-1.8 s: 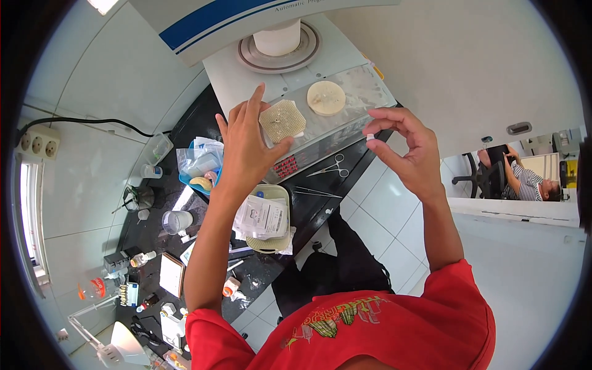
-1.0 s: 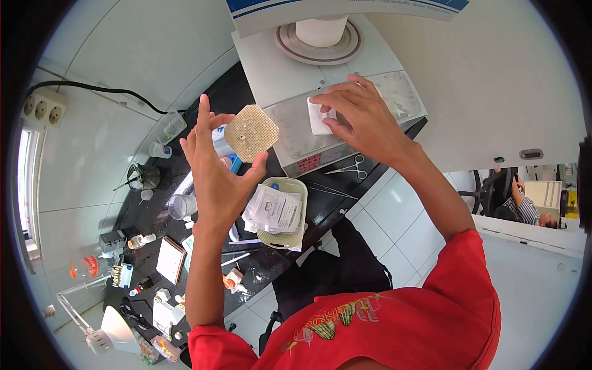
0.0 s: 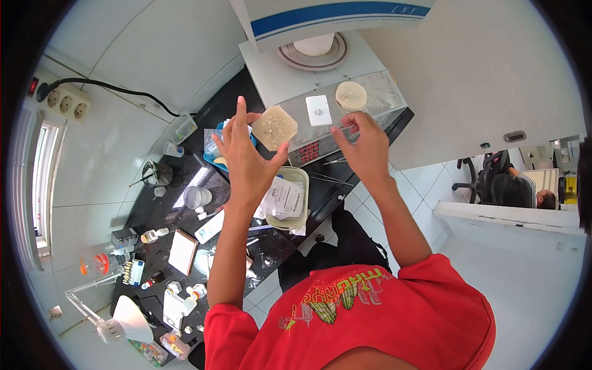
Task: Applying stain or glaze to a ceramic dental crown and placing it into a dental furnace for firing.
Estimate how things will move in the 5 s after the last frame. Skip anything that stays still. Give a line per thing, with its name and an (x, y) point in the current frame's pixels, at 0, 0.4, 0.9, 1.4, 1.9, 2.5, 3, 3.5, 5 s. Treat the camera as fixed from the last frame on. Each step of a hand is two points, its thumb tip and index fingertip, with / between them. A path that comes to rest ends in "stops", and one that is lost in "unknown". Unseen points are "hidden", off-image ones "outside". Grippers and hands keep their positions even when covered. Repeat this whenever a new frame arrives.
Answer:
beige honeycomb firing tray: (274, 128) (255, 149) (278, 125) (287, 119) (283, 117) (289, 112) (290, 109) (294, 108) (319, 108)
white rectangular firing pad: (318, 110) (320, 110) (322, 115) (318, 113) (324, 115) (327, 122) (327, 126) (339, 125) (342, 111)
small ceramic dental crown: (318, 111) (322, 110) (324, 116) (325, 116) (326, 117) (327, 123) (328, 127) (340, 127) (344, 112)
left hand: (281, 148)/(239, 98) (274, 157)/(229, 112) (293, 142)/(256, 94) (300, 137)/(263, 92) (296, 136)/(259, 93) (299, 131)/(266, 89) (300, 130)/(266, 88) (303, 128)/(270, 86) (306, 120)/(307, 114)
right hand: (333, 131)/(344, 122) (318, 124)/(336, 111) (326, 130)/(339, 114) (326, 117)/(334, 111) (326, 131)/(343, 118) (334, 130)/(343, 132) (337, 132)/(344, 127) (353, 132)/(356, 127) (357, 117)/(360, 111)

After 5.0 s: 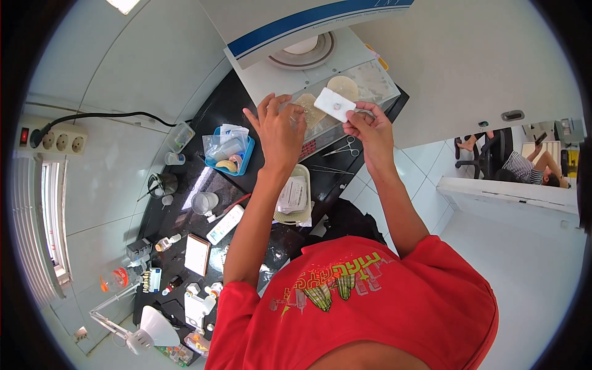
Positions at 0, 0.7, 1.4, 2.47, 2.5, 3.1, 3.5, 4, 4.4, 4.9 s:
white rectangular firing pad: (335, 105) (322, 107) (308, 110) stops
small ceramic dental crown: (337, 106) (323, 108) (308, 111) stops
long metal tweezers: (331, 170) (331, 170) (331, 170) (331, 170) (331, 170) (331, 170) (331, 170) (331, 170) (331, 170) (345, 170)
left hand: (300, 118)/(299, 113) (290, 112)/(289, 105) (295, 117)/(287, 102) (337, 195)/(338, 195) (337, 197)/(339, 197) (334, 201)/(337, 199) (329, 204)/(332, 202) (318, 203)/(321, 200) (311, 144)/(280, 112) (310, 135)/(279, 94)
right hand: (350, 112)/(353, 104) (335, 114)/(339, 108) (331, 116)/(331, 108) (361, 82)/(360, 79) (361, 82)/(360, 79) (359, 84)/(360, 81) (354, 88)/(358, 85) (362, 95)/(367, 95) (334, 173)/(335, 165) (351, 185)/(350, 180)

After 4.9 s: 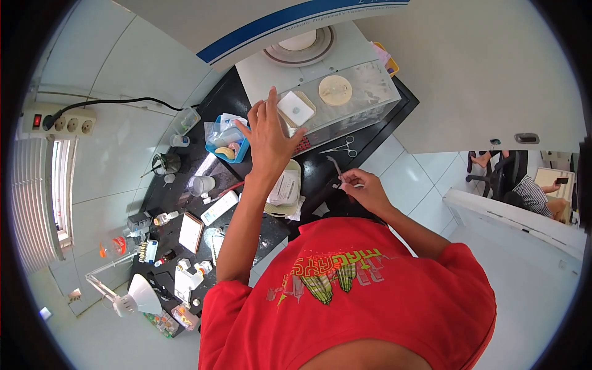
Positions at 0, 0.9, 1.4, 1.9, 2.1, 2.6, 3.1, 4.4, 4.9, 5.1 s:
beige honeycomb firing tray: (296, 110) (297, 109) (298, 108) (298, 109) (298, 108) (303, 101) (312, 62) (294, 25) (288, 23) (288, 23)
white rectangular firing pad: (295, 108) (295, 106) (297, 106) (297, 106) (297, 107) (305, 93) (322, 56) hidden hidden hidden
small ceramic dental crown: (296, 110) (296, 108) (298, 108) (298, 107) (298, 108) (306, 94) (323, 56) hidden hidden hidden
long metal tweezers: (337, 170) (327, 157) (326, 156) (324, 152) (326, 150) (338, 145) (352, 113) (338, 40) stops
left hand: (302, 132)/(272, 89) (301, 128)/(267, 86) (302, 128)/(266, 85) (303, 127)/(263, 86) (303, 127)/(264, 86) (313, 124)/(261, 83) (299, 134)/(267, 111) (293, 80)/(286, 58) (306, 59)/(300, 32) (309, 58)/(302, 30)
right hand: (342, 186)/(342, 180) (326, 152)/(322, 152) (325, 152)/(322, 153) (323, 149)/(320, 150) (323, 145)/(321, 147) (338, 136)/(334, 137) (358, 100)/(353, 105) (338, 31)/(333, 36) stops

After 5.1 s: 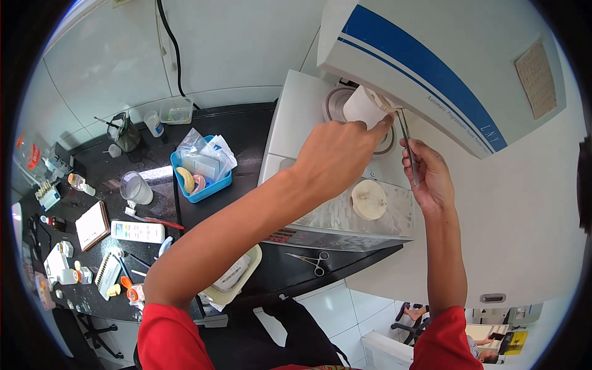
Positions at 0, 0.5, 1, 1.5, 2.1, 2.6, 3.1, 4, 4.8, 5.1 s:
beige honeycomb firing tray: (379, 100) (382, 103) (385, 107) (386, 107) (387, 108) (387, 109) (388, 105) hidden (399, 138) (399, 138)
long metal tweezers: (409, 148) (407, 148) (407, 150) (412, 151) (421, 156) (418, 156) (417, 153) (279, 268) stops
left hand: (367, 148)/(384, 117) (366, 147)/(380, 107) (356, 140)/(378, 103) (361, 140)/(376, 104) (360, 140)/(376, 103) (364, 143)/(375, 104) (359, 140)/(369, 103) (266, 334)/(264, 330) (238, 326)/(241, 315) (209, 310)/(206, 301)
right hand: (414, 139)/(402, 142) (409, 139)/(399, 142) (408, 139)/(398, 144) (414, 140)/(401, 146) (422, 149)/(411, 153) (419, 148)/(409, 151) (419, 147)/(408, 150) (285, 277)/(286, 269) (297, 264)/(301, 258) (337, 261)/(344, 254)

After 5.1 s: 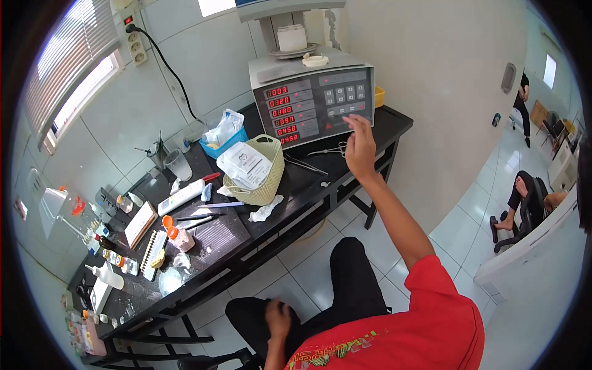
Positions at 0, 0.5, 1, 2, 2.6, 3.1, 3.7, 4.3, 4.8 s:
left hand: (285, 308)/(279, 300) (238, 315)/(225, 314) (238, 297)/(233, 297) (248, 298)/(242, 297) (278, 283)/(274, 278) (311, 286)/(303, 293) (331, 283)/(332, 287) (325, 288)/(323, 284) (307, 263)/(307, 258)
right hand: (346, 132)/(343, 119) (330, 111)/(329, 93) (329, 114)/(332, 99) (333, 112)/(335, 95) unknown

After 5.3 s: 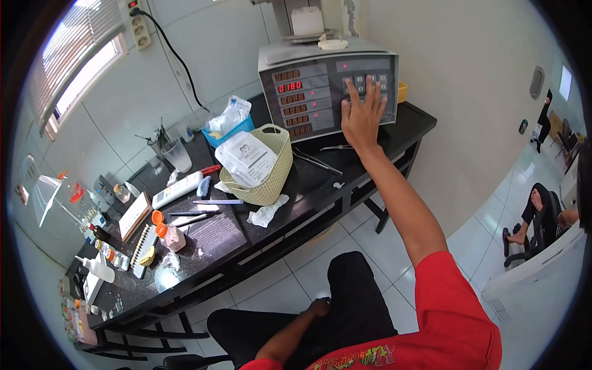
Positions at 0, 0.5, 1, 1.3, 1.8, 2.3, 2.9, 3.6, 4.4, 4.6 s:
left hand: (332, 307)/(330, 304) (337, 309)/(334, 306) (335, 308)/(333, 306) (332, 307)/(331, 305) (332, 306)/(331, 304) (337, 303)/(335, 300) (326, 305)/(325, 301) (314, 307)/(313, 304) stops

